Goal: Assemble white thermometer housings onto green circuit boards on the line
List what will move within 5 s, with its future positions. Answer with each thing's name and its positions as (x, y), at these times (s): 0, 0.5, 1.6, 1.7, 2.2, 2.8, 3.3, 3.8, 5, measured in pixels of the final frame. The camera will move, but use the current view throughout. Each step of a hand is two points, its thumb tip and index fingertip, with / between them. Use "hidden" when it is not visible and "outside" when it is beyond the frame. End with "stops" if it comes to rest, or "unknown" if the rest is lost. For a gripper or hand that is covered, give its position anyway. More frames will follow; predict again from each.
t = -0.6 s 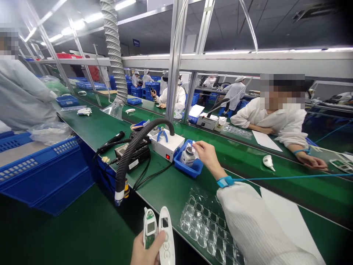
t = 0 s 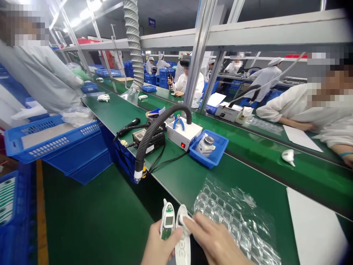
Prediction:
white thermometer body with green circuit board: (168, 222) (176, 234) (180, 247) (180, 246) (179, 241) (176, 236) (182, 237) (194, 230) (191, 215)
white thermometer front cover with buttons: (183, 237) (192, 258) outside outside outside (195, 264) (203, 262) (216, 256) (215, 242)
white wiping cloth: (186, 223) (195, 230) (232, 254) (236, 256) (238, 225) (219, 236) (223, 153) (223, 157) (202, 146)
left hand: (185, 228)/(177, 234) (190, 244)/(185, 250) (202, 264)/(187, 259) (202, 264)/(189, 263) (198, 257)/(186, 254) (195, 247)/(187, 258) (204, 249)/(192, 256) (219, 242)/(204, 245) (216, 228)/(204, 228)
right hand: (194, 235)/(180, 223) (203, 248)/(192, 231) unknown

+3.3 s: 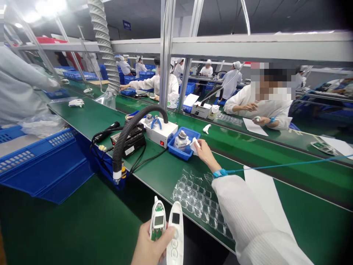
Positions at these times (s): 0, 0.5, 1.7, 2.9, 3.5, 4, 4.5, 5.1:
white thermometer body with green circuit board: (158, 220) (169, 212) (166, 201) (208, 217) (212, 219) (216, 223) (219, 229) (226, 234)
white thermometer front cover with buttons: (175, 235) (186, 228) (184, 216) (213, 222) (217, 223) (219, 227) (221, 231) (228, 235)
white wiping cloth: (195, 146) (196, 149) (177, 142) stops
left hand: (175, 224)/(168, 234) (186, 215)/(178, 223) (184, 205)/(177, 210) (219, 223)/(211, 212) unknown
right hand: (196, 142)/(197, 141) (203, 140)/(200, 139) (194, 199)/(186, 198) (210, 236)/(203, 220) (214, 244)/(210, 235) unknown

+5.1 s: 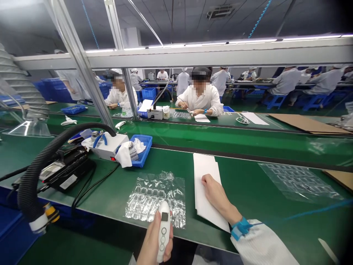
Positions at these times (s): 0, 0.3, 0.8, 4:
white thermometer body with green circuit board: (162, 231) (164, 234) (163, 240) hidden
white thermometer front cover with buttons: (164, 231) (166, 233) (165, 239) hidden
left hand: (160, 210)/(173, 228) (160, 213)/(173, 217) (158, 218)/(173, 233) (121, 181)/(125, 180)
right hand: (204, 181)/(202, 184) (204, 181)/(203, 181) (167, 221)/(168, 231) (216, 162)/(216, 162)

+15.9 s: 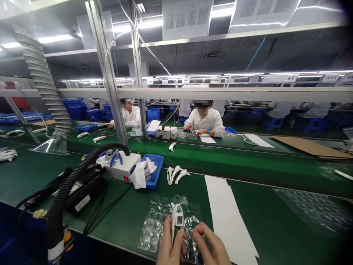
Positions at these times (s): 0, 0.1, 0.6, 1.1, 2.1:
white thermometer body with green circuit board: (178, 222) (179, 227) (177, 229) (141, 201) (134, 208)
left hand: (182, 228)/(180, 220) (183, 234)/(180, 223) (180, 239)/(177, 226) (145, 201)/(145, 203) (137, 204)/(140, 209)

